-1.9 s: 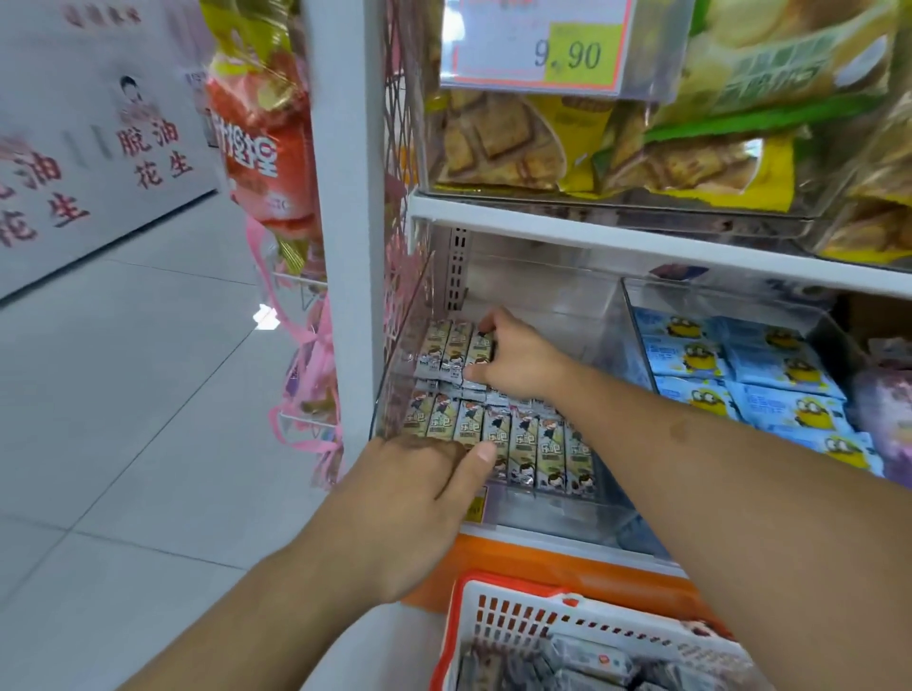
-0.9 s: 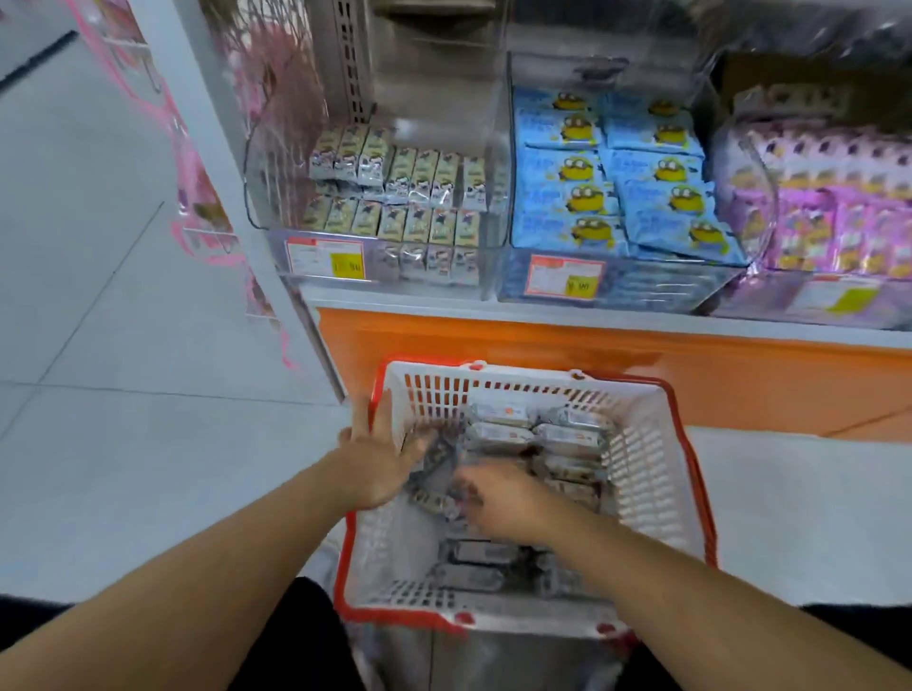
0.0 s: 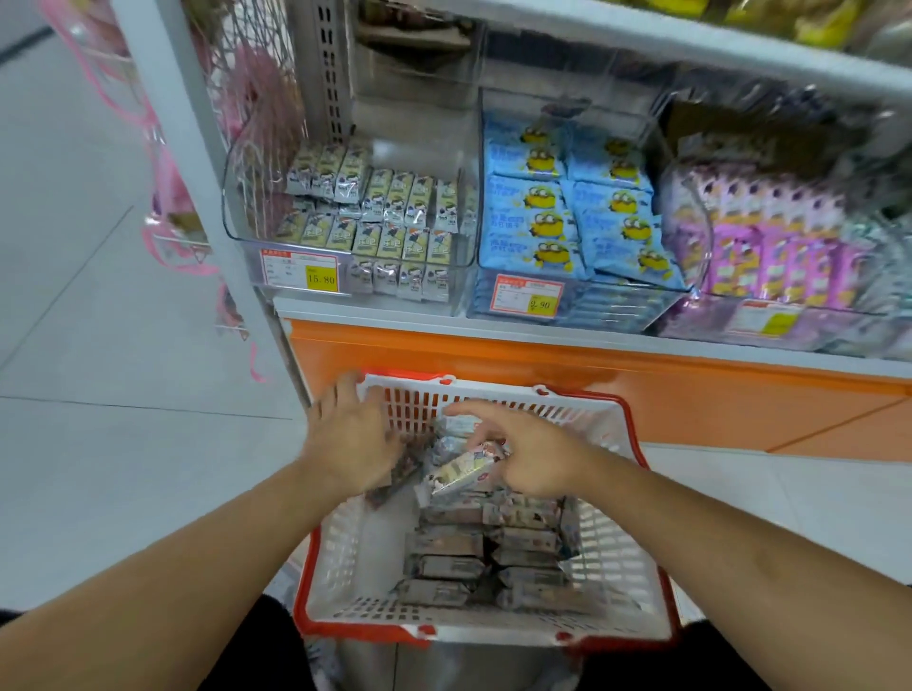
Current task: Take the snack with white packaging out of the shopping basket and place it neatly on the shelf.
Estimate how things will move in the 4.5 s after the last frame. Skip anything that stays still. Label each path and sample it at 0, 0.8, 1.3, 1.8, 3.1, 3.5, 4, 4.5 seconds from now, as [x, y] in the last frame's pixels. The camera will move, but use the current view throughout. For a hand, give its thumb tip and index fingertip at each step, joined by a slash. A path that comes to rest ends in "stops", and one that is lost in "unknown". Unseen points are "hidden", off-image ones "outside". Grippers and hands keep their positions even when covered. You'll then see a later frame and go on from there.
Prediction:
white wrapped snack bar: [463, 469] [480, 341] [407, 256] [372, 173] stops
white wrapped snack bar: hidden hidden hidden hidden [439, 544] [435, 542] [422, 454] [476, 357]
left hand: [405, 426]/[386, 397] [494, 323]/[476, 349] [416, 241]/[394, 267] [323, 216]/[330, 247] [385, 422]/[357, 378] [403, 447]/[339, 394] [410, 376]/[381, 382] [483, 388]/[487, 380]
right hand: [498, 472]/[444, 419] [456, 380]/[462, 276] [390, 307]/[381, 195] [351, 199]/[362, 141] [433, 518]/[425, 507] [440, 567]/[446, 525] [429, 485]/[421, 450] [486, 381]/[478, 309]

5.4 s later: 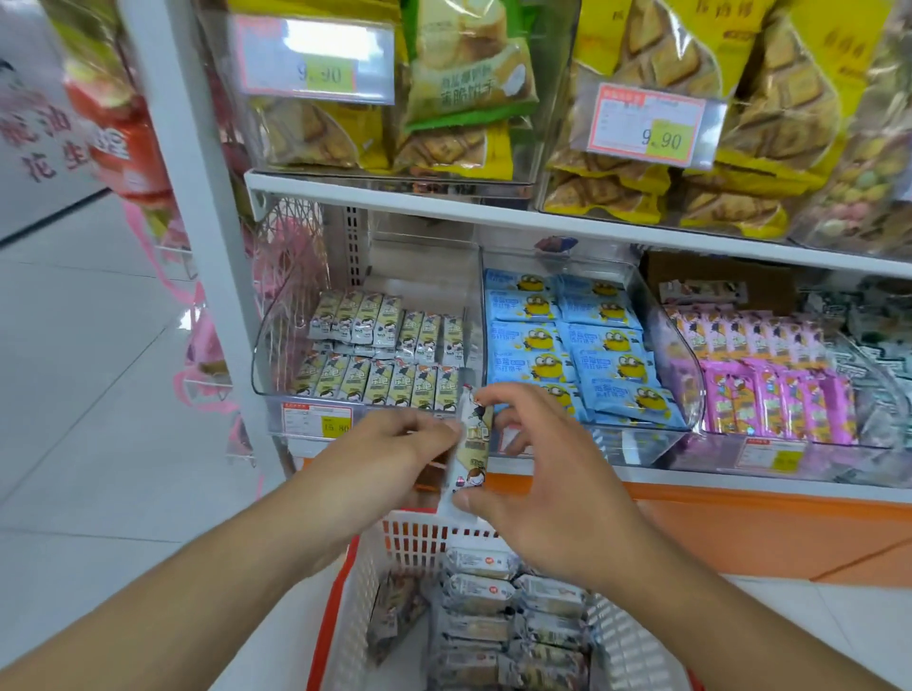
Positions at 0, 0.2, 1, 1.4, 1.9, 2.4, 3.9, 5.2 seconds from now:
white wrapped snack bar: [472, 449] [433, 361] [411, 324] stops
white wrapped snack bar: hidden hidden hidden hidden outside outside [486, 436] [423, 321]
left hand: [460, 424]/[461, 437] [377, 376]/[377, 387] [362, 385]/[352, 403] [369, 378]/[373, 372] [391, 558]/[367, 516] [411, 617]/[350, 535] [467, 427]/[495, 441] [370, 387]/[369, 385]
right hand: [452, 499]/[472, 402] [411, 393]/[435, 316] [398, 342]/[407, 295] [398, 330]/[403, 291] [439, 573]/[432, 564] outside [478, 476]/[485, 397] [414, 342]/[404, 267]

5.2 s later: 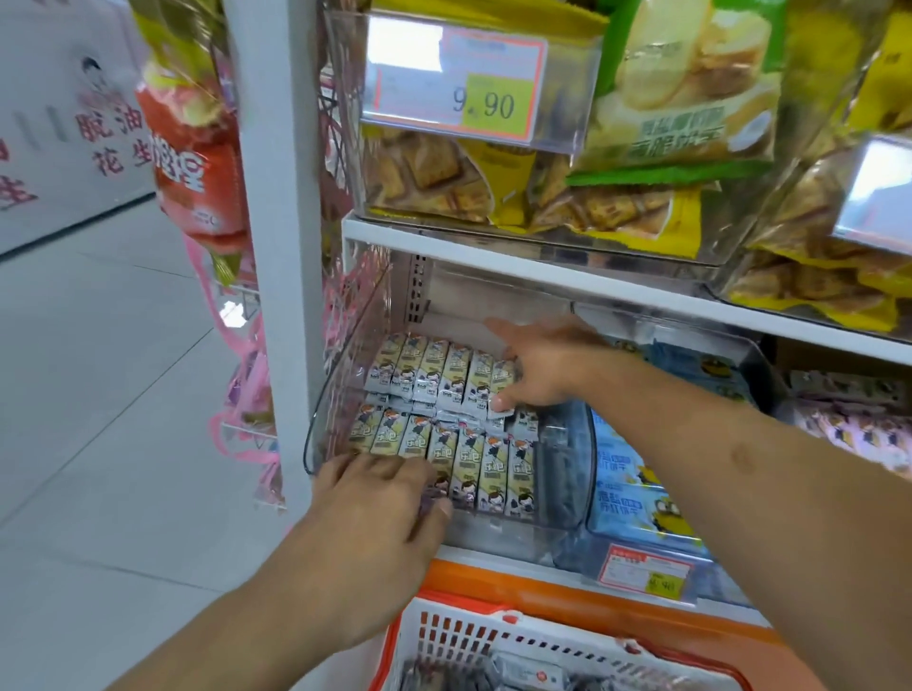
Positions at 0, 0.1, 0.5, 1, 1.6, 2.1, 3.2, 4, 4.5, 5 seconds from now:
white wrapped snack bar: outside outside outside outside outside outside [656, 658] [538, 393] stops
left hand: [451, 488]/[444, 474] [453, 488]/[445, 471] [455, 489]/[447, 470] [500, 549]/[497, 533] outside/[378, 671] outside/[403, 690] outside/[666, 549] [546, 422]/[540, 362] [534, 417]/[540, 348] [555, 483]/[570, 420]
right hand: [489, 411]/[483, 318] [491, 415]/[484, 322] [488, 414]/[482, 315] [557, 521]/[566, 548] outside outside [627, 585]/[613, 552] [616, 505]/[588, 431] [611, 518]/[588, 437] [639, 563]/[610, 474]

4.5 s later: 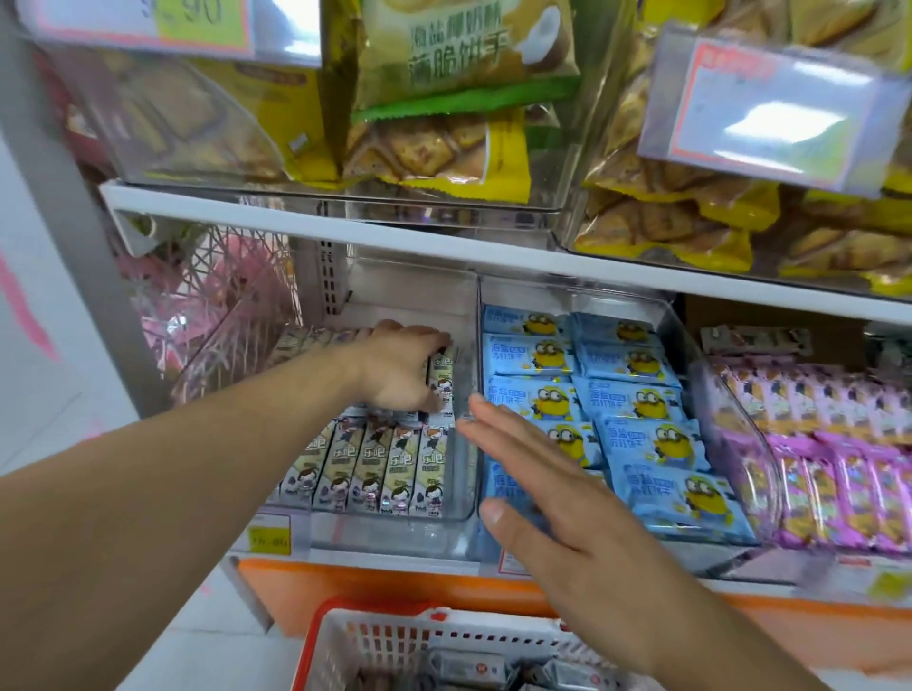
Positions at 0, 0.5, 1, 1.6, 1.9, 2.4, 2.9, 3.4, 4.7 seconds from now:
white wrapped snack bar: hidden hidden outside outside outside outside [517, 673] [479, 661] [256, 413]
left hand: [445, 403]/[451, 329] [424, 473]/[443, 402] outside/[294, 684] outside/[293, 679] outside/[370, 668] outside outside/[522, 658] [518, 609]/[495, 642] [142, 439]/[183, 480]
right hand: [482, 505]/[456, 418] [500, 554]/[475, 457] outside outside outside outside/[573, 602] outside/[543, 606] outside/[504, 598] [229, 457]/[245, 379]

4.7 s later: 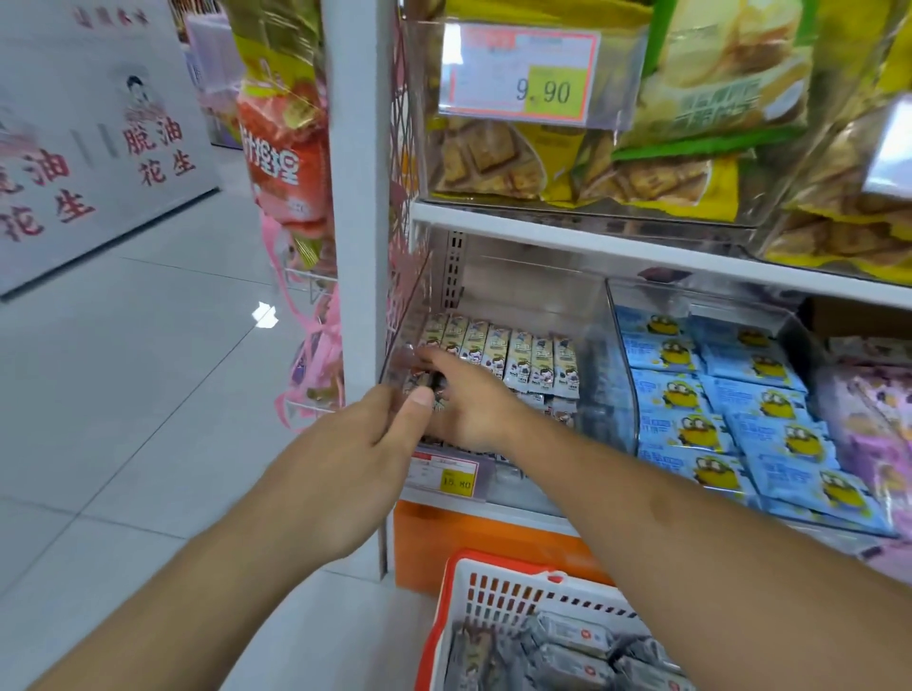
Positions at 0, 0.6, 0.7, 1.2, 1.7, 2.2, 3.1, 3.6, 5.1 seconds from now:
white wrapped snack bar: hidden outside outside [486, 682] outside outside [592, 500] [440, 400] [441, 406]
left hand: [423, 386]/[422, 423] [534, 527]/[508, 556] [525, 593]/[493, 577] [486, 676]/[423, 608] [502, 669]/[430, 607] [598, 577]/[581, 630] [519, 446]/[506, 452] [455, 421]/[426, 470] [519, 681]/[429, 599]
right hand: [411, 417]/[415, 356] [555, 539]/[546, 543] [560, 621]/[552, 623] outside/[488, 639] [493, 682]/outside [662, 685]/[622, 661] [552, 538]/[577, 398] [424, 434]/[435, 363] [582, 690]/[576, 637]

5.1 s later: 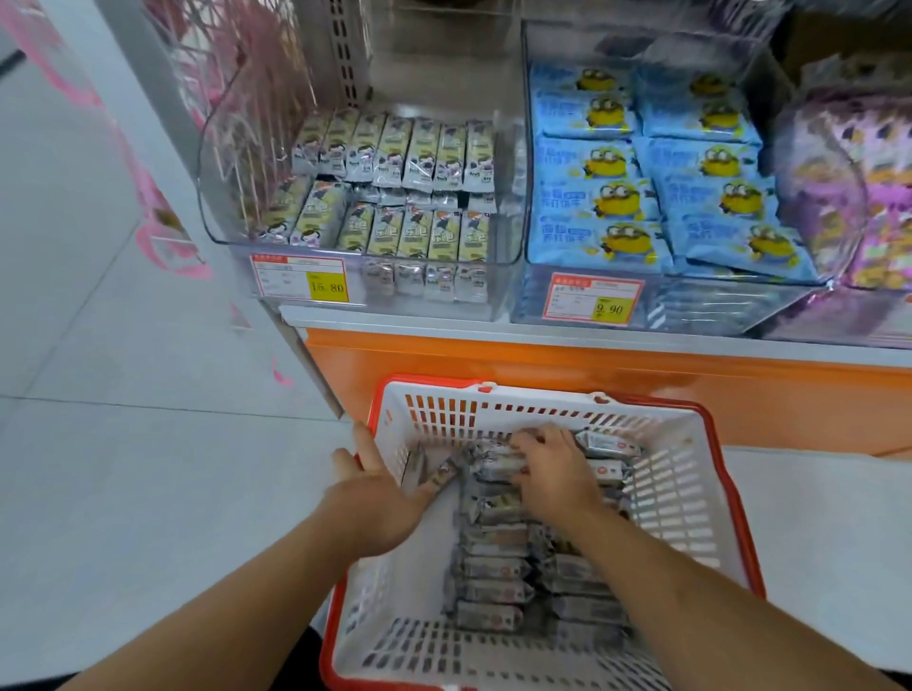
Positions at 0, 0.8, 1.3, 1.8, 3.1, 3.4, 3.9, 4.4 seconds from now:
white wrapped snack bar: [522, 440] [484, 407] [505, 329] [390, 168] [349, 213] stops
white wrapped snack bar: hidden hidden hidden hidden [506, 522] [506, 522] [493, 525] [486, 477]
left hand: [442, 473]/[356, 419] [493, 383]/[509, 410] [513, 342]/[490, 324] [306, 217]/[320, 252] [424, 416]/[407, 404] [433, 498]/[361, 420] [441, 489]/[361, 418] [498, 420]/[472, 441]
right hand: [517, 476]/[514, 437] [530, 397]/[501, 337] [475, 401]/[490, 247] [342, 196]/[374, 79] [510, 440]/[493, 406] [516, 525]/[514, 486] [532, 533]/[514, 517] [505, 452]/[465, 396]

